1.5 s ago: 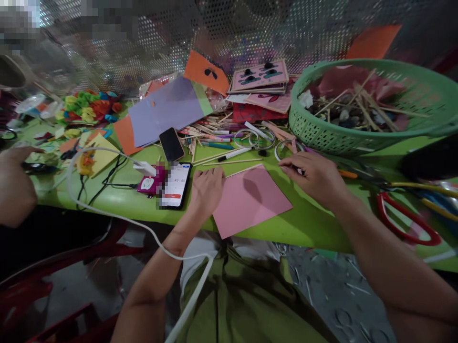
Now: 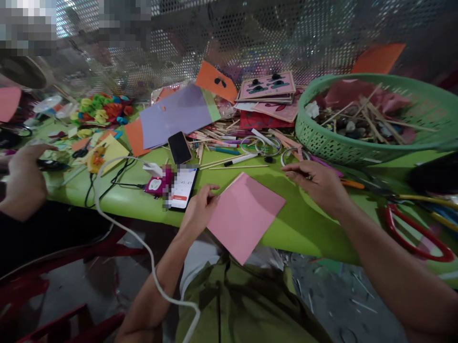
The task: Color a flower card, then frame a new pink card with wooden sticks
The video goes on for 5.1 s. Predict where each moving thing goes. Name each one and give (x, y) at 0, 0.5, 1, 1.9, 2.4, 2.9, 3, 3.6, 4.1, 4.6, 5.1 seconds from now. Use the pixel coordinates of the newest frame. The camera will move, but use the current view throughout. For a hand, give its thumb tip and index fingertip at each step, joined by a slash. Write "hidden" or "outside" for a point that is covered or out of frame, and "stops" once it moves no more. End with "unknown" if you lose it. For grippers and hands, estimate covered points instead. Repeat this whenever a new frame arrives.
pink card with stick edging: (245, 217) (242, 220) (240, 202) stops
thin wooden stick: (240, 167) (240, 167) (249, 168) (255, 185) (257, 184) (251, 182) (253, 182) (252, 182) (261, 177) (276, 170) (278, 166)
left hand: (216, 197)/(219, 190) (216, 202)/(218, 191) (220, 201)/(221, 188) (222, 192)/(226, 183) (222, 192)/(227, 182) (221, 190)/(228, 181) (222, 190)/(228, 181) (221, 190)/(227, 180) (219, 175)/(222, 167) (270, 174)/(270, 177) (260, 165)/(261, 169)
right hand: (286, 173)/(280, 173) (259, 170)/(255, 171) (267, 171)/(265, 173) (282, 187)/(269, 189) (283, 186)/(269, 186) (277, 181)/(273, 186) (277, 181)/(273, 186) (274, 180)/(274, 185) (280, 175)/(279, 179) (280, 172)/(282, 176) (296, 157)/(292, 158)

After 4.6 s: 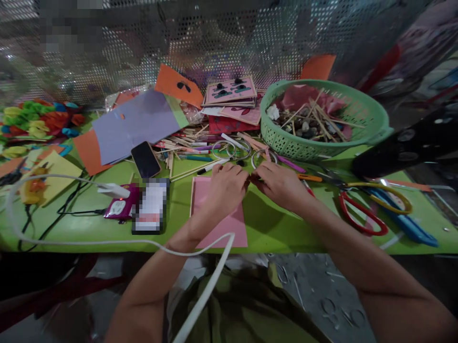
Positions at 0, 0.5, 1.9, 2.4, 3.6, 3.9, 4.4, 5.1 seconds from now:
thin wooden stick: (249, 175) (250, 171) (236, 157) (240, 158) (239, 161) (240, 159) (235, 167) (238, 166)
orange-handled cutting pliers: (306, 179) (306, 179) (329, 179) (255, 176) (240, 176) (243, 175) (244, 172) (246, 173)
left hand: (244, 181)/(244, 184) (233, 173)/(235, 176) (228, 163)/(226, 169) (232, 164)/(228, 171) (232, 167)/(228, 172) (235, 170)/(229, 175) (233, 170)/(225, 179) (234, 170)/(233, 178)
right hand: (253, 178)/(255, 182) (264, 163)/(261, 164) (324, 193)/(312, 169) (257, 187)/(250, 169) (245, 187)/(244, 182) (247, 183)/(245, 178) (247, 185)/(241, 169) (254, 180)/(246, 171)

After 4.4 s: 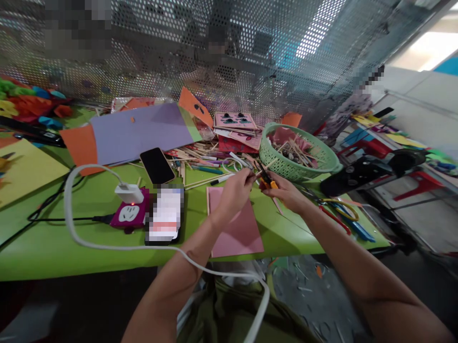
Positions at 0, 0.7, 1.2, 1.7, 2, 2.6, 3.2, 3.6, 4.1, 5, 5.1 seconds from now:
thin wooden stick: (255, 177) (256, 177) (254, 172) (248, 177) (228, 189) stops
orange-handled cutting pliers: (270, 180) (269, 181) (283, 189) (294, 188) stops
left hand: (251, 180)/(249, 186) (252, 181)/(252, 187) (244, 179)/(254, 178) (242, 184)/(252, 172) (204, 178)/(207, 180) (205, 187)/(206, 188) stops
right hand: (263, 194)/(255, 181) (266, 190)/(257, 183) (279, 195)/(283, 184) (250, 183)/(248, 187) (245, 188)/(243, 192) (241, 189)/(239, 194) (248, 181)/(244, 183) (245, 186)/(242, 187) (244, 187)/(242, 190) stops

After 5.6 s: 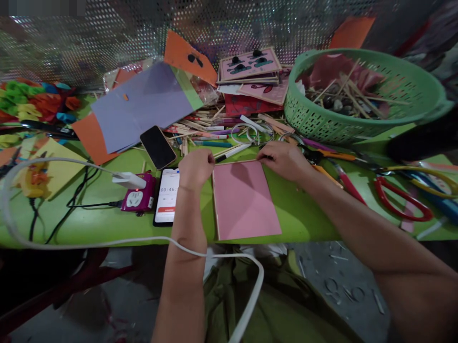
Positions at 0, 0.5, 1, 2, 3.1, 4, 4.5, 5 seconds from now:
pink card with stick edging: (245, 199) (245, 199) (241, 209) (244, 209) (251, 210) (248, 196) (249, 190) (250, 189)
thin white tape roll: (245, 134) (245, 134) (245, 134) (245, 134) (245, 134) (256, 133) (250, 126) (253, 132)
left hand: (208, 166)/(213, 165) (208, 166)/(214, 163) (213, 166)/(219, 161) (216, 170)/(224, 163) (234, 169)/(232, 163) (242, 152)/(235, 161) (240, 145)/(238, 157) (242, 143)/(243, 152)
right hand: (260, 158)/(256, 163) (264, 154)/(261, 159) (252, 175)/(254, 168) (254, 174)/(256, 169) (256, 176)/(253, 170) (259, 131)/(251, 137) (246, 140)/(245, 141) (246, 138)/(239, 137)

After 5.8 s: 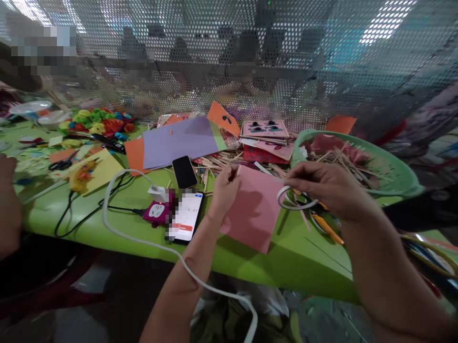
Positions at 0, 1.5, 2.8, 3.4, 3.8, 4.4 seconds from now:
thin white tape roll: (297, 197) (273, 196) (276, 193) (283, 193) stops
left hand: (239, 178)/(242, 173) (256, 175)/(253, 176) (245, 172)/(241, 178) (245, 173)/(241, 178) (244, 172)/(242, 177) (246, 173)/(245, 180)
right hand: (282, 180)/(285, 185) (258, 174)/(261, 180) (260, 184)/(256, 176) (268, 185)/(266, 182) (269, 185)/(270, 185) (267, 187)/(273, 187)

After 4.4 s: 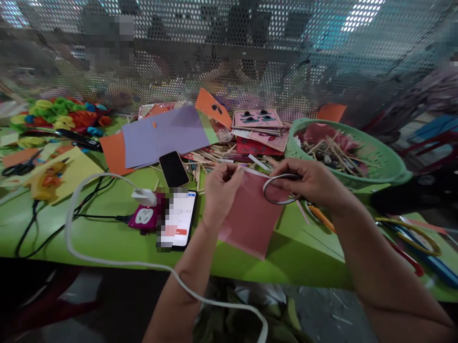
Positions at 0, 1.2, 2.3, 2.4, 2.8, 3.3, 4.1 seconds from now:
pink card with stick edging: (252, 212) (249, 225) (247, 225) (250, 224) (252, 220) (255, 217) (258, 222)
thin white tape roll: (283, 189) (316, 167) (304, 179) (301, 179) (287, 176) (283, 189) (282, 193)
left hand: (242, 169)/(242, 177) (244, 182)/(241, 186) (252, 178)/(242, 183) (253, 177)/(243, 182) (247, 174)/(245, 179) (247, 173)/(247, 178) (251, 179)/(251, 180)
right hand: (267, 184)/(272, 183) (313, 143)/(313, 146) (312, 164)/(306, 162) (306, 165)/(303, 162) (293, 167)/(296, 164) (274, 179)/(274, 178) (266, 182)/(268, 181)

